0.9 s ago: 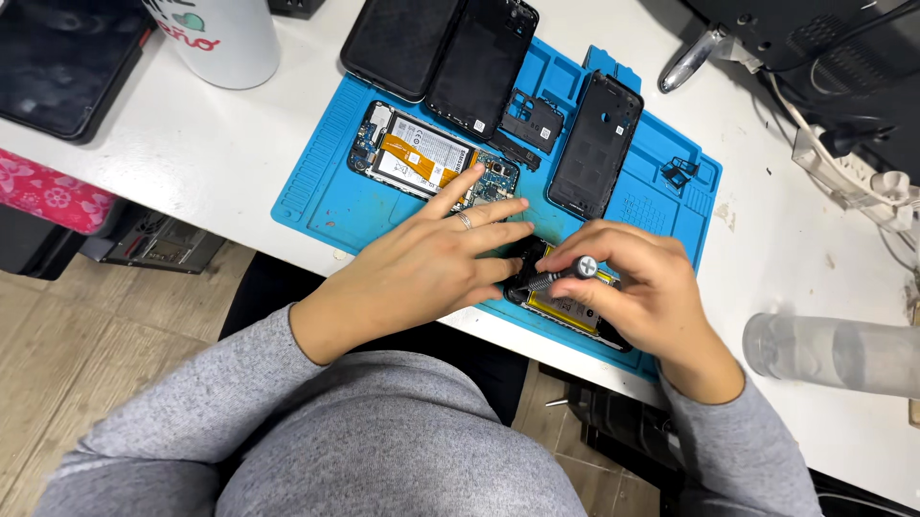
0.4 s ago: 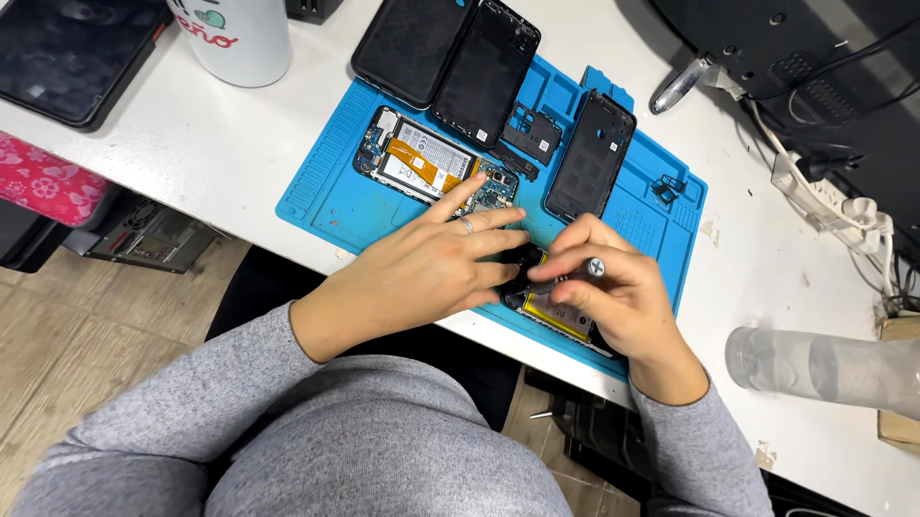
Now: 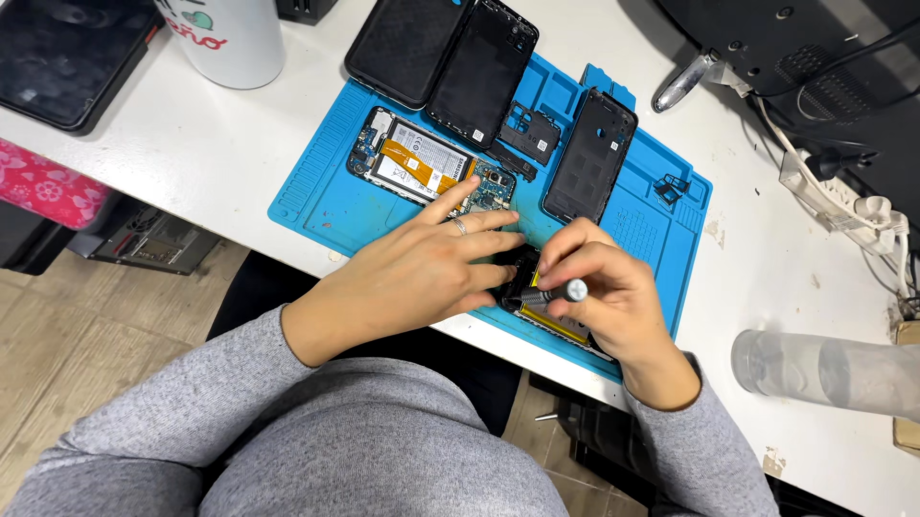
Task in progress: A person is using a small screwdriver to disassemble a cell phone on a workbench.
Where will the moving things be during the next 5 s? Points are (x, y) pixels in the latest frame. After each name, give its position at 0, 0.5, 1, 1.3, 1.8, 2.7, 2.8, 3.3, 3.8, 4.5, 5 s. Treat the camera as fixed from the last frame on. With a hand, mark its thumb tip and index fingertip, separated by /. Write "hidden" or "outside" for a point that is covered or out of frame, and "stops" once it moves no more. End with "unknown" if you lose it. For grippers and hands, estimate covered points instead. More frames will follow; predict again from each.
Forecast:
small precision screwdriver: (549, 294) (566, 276) (566, 283) (552, 295) (555, 285) (562, 288) (557, 286) (561, 288) (553, 278) stops
right hand: (550, 310)/(548, 288) (557, 285)/(544, 274) (551, 294)/(557, 283) (550, 297)/(549, 286) (557, 288)/(555, 268) (555, 294)/(567, 278) (553, 296)/(553, 281) (545, 301)/(575, 275) (566, 277)/(550, 257) (575, 272)/(561, 261) (571, 274)/(559, 269)

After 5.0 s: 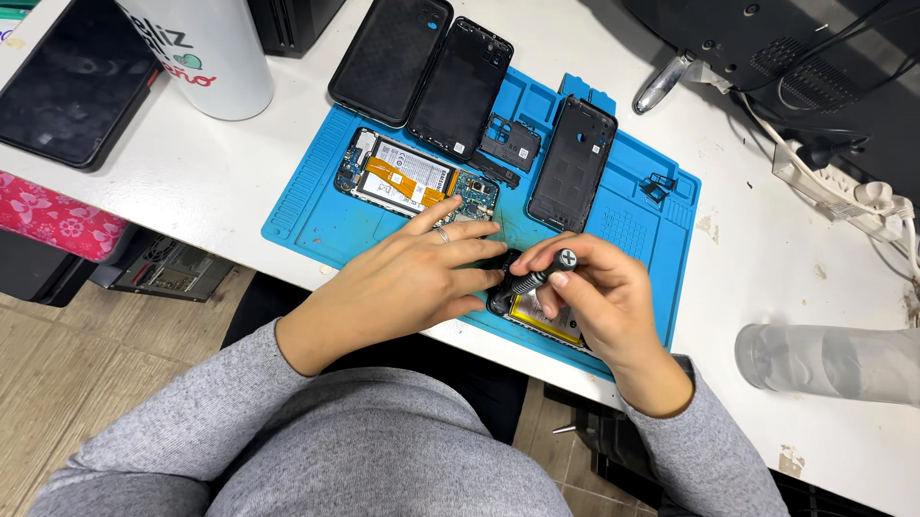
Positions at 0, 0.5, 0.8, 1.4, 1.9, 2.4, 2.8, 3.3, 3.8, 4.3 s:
small precision screwdriver: (539, 277) (535, 280) (538, 282) (536, 287) (539, 288) (541, 290) (540, 279) (538, 275) (541, 266) (554, 256)
left hand: (477, 310)/(499, 282) (479, 309)/(495, 283) (479, 310)/(495, 282) (478, 308)/(490, 282) (476, 308)/(493, 280) (479, 306)/(491, 282) (481, 307)/(497, 282) (492, 291)/(498, 281) (497, 288)/(491, 287) (497, 299)/(497, 291)
right hand: (551, 273)/(539, 269) (533, 290)/(543, 257) (548, 279)/(538, 271) (541, 292)/(544, 279) (529, 303)/(531, 279) (524, 300)/(531, 292) (541, 283)/(535, 271) (543, 281)/(529, 261) (538, 270)/(534, 257) (555, 251)/(549, 248)

